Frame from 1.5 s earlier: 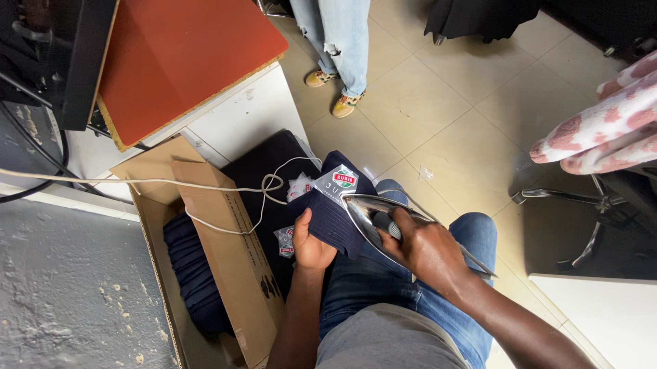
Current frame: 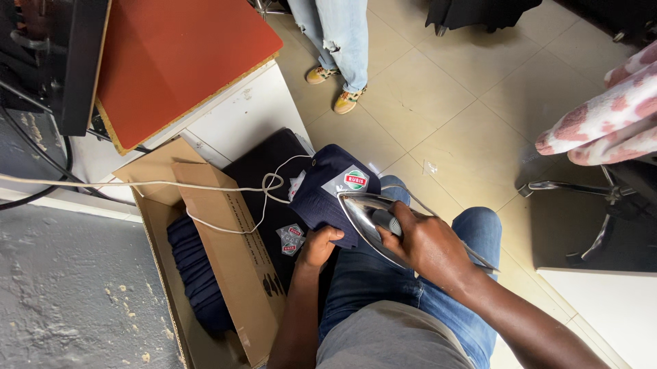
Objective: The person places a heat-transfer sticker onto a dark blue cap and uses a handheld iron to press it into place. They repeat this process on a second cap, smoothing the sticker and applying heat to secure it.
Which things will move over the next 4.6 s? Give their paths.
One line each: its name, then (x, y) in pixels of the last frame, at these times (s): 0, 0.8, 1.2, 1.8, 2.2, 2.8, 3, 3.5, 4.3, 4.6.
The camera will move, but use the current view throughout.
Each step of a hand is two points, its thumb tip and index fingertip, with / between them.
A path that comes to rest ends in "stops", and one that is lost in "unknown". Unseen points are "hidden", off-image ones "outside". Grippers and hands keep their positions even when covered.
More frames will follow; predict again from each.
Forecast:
dark blue cap: (334, 195) (297, 186) (243, 195) (241, 202) (247, 197) (209, 220) (211, 222) (241, 223) (297, 186) (329, 187)
handheld clothes iron: (382, 225) (372, 212) (325, 194) (305, 221) (312, 220) (301, 176) (284, 137) (252, 151) (258, 151) (258, 151)
clear logo transfer sticker: (347, 182) (296, 174) (233, 186) (235, 195) (239, 189) (199, 214) (203, 217) (240, 217) (315, 181) (354, 186)
left hand: (332, 232)/(334, 214) (297, 223)/(289, 190) (247, 248)/(229, 221) (243, 265)/(223, 241) (253, 253)/(231, 222) (224, 272)/(218, 265) (229, 262)/(244, 281) (264, 263)/(267, 269) (310, 232)/(307, 214) (345, 235)/(347, 220)
right hand: (383, 234)/(393, 217) (378, 214)/(400, 202) (343, 178)/(341, 192) (315, 232)/(313, 225) (322, 226)/(321, 219) (318, 171)/(326, 171) (300, 144)/(303, 142) (262, 162)/(267, 158) (332, 151)/(341, 149) (358, 173)/(365, 177)

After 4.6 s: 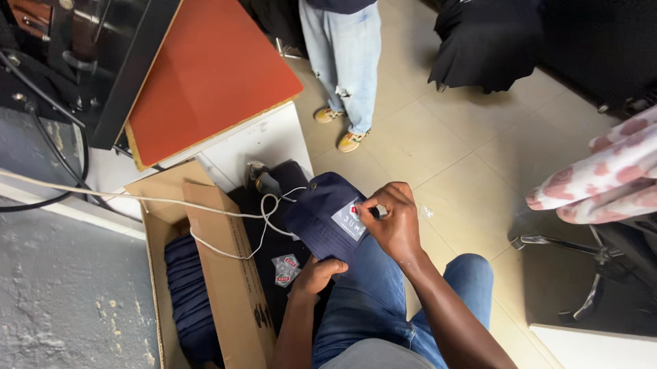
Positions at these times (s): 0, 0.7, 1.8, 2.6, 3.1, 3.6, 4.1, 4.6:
dark blue cap: (326, 217) (371, 227) (383, 238) (386, 223) (395, 231) (395, 234) (402, 237) (402, 239)
clear logo transfer sticker: (351, 218) (398, 235) (406, 249) (414, 238) (422, 244) (417, 245) (413, 244) (425, 251)
left hand: (338, 267)/(341, 252) (352, 263)/(360, 239) (365, 265)/(372, 242) (382, 274)/(385, 248) (390, 277)/(392, 265) (380, 267)/(387, 253) (374, 254)/(390, 234) (384, 260)/(394, 243)
right hand: (356, 205)/(363, 209) (424, 221)/(431, 225) (424, 236)/(420, 232) (431, 229)/(435, 231) (433, 231)/(437, 232) (468, 234)/(468, 234) (487, 243)/(468, 244) (449, 246)/(447, 237)

